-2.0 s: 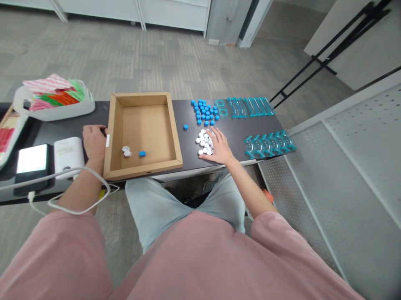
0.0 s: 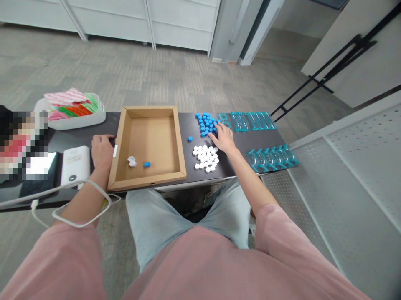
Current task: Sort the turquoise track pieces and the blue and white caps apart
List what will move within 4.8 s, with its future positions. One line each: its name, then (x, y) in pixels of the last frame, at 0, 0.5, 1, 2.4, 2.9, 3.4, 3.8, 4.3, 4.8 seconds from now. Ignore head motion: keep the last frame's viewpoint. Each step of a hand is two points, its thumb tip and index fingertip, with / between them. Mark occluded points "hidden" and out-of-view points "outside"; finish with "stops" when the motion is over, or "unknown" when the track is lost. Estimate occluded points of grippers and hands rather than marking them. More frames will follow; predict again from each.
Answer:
pile of blue caps: (207, 124) (205, 124) (205, 125) (207, 125) (204, 125) (205, 127) (204, 131) (203, 127) (199, 128)
right hand: (208, 133)/(213, 125) (205, 131)/(211, 123) (203, 131)/(208, 123) (219, 139)/(219, 137) (203, 133)/(205, 121) (200, 115)/(200, 111) (197, 119)/(195, 118) (198, 136)/(203, 120) (191, 141)/(195, 121)

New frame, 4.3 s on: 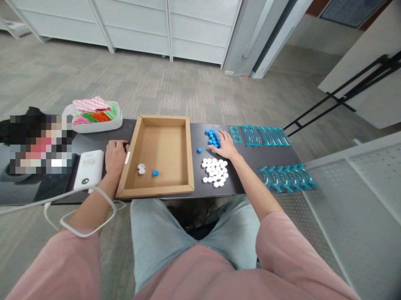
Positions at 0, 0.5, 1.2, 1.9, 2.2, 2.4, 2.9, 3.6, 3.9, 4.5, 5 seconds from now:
pile of blue caps: (213, 138) (209, 140) (205, 138) (206, 138) (206, 140) (205, 142) (204, 143) (205, 140) stops
right hand: (208, 147)/(214, 131) (200, 151)/(206, 132) (198, 138)/(201, 128) (201, 122)/(200, 121) (199, 123)/(195, 126) (198, 132)/(194, 129) (194, 145)/(189, 133) (215, 183)/(217, 157) (209, 188)/(211, 158) (201, 153)/(199, 145) (196, 143)/(194, 136)

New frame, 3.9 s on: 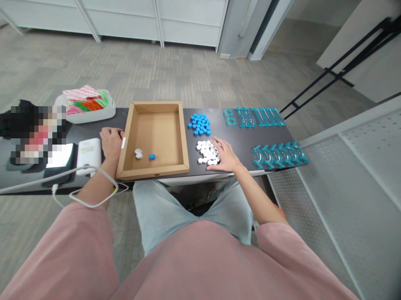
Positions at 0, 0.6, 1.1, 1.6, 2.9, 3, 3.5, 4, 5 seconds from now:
right hand: (206, 169)/(206, 141) (196, 137)/(194, 130) (189, 127)/(188, 120) (155, 157)/(151, 159) (209, 132)/(208, 124) (210, 131)/(208, 127) (206, 131)/(210, 125) (201, 135)/(209, 117) (176, 135)/(175, 125)

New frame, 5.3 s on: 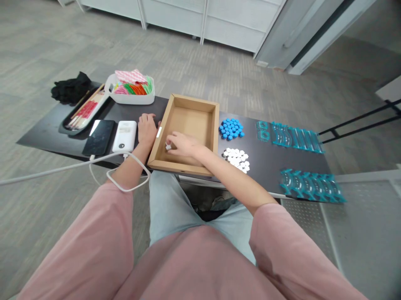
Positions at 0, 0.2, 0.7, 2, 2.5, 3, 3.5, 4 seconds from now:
white cap: (170, 147) (170, 147) (170, 147) (170, 147) (169, 142) (238, 153) hidden hidden
right hand: (170, 151)/(168, 146) (169, 149)/(168, 149) (169, 146)/(166, 144) (211, 145)/(209, 144) (169, 145)/(166, 143) (233, 154)/(234, 152) (227, 165)/(228, 160) (221, 173)/(235, 149)

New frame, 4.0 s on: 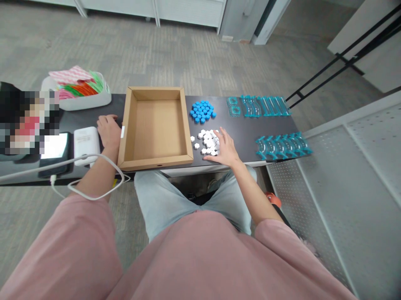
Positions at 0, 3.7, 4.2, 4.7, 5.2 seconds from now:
left hand: (115, 122)/(115, 117) (219, 182)/(223, 159) outside unknown
right hand: (203, 157)/(211, 131) (225, 131)/(225, 131) stops

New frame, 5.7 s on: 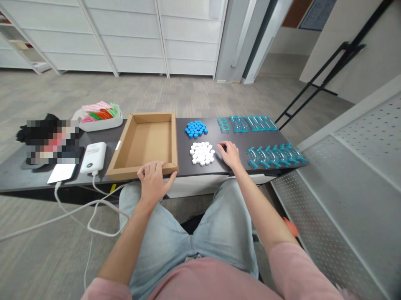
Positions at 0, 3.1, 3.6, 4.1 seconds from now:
right hand: (218, 145)/(216, 147) (208, 155)/(209, 148) stops

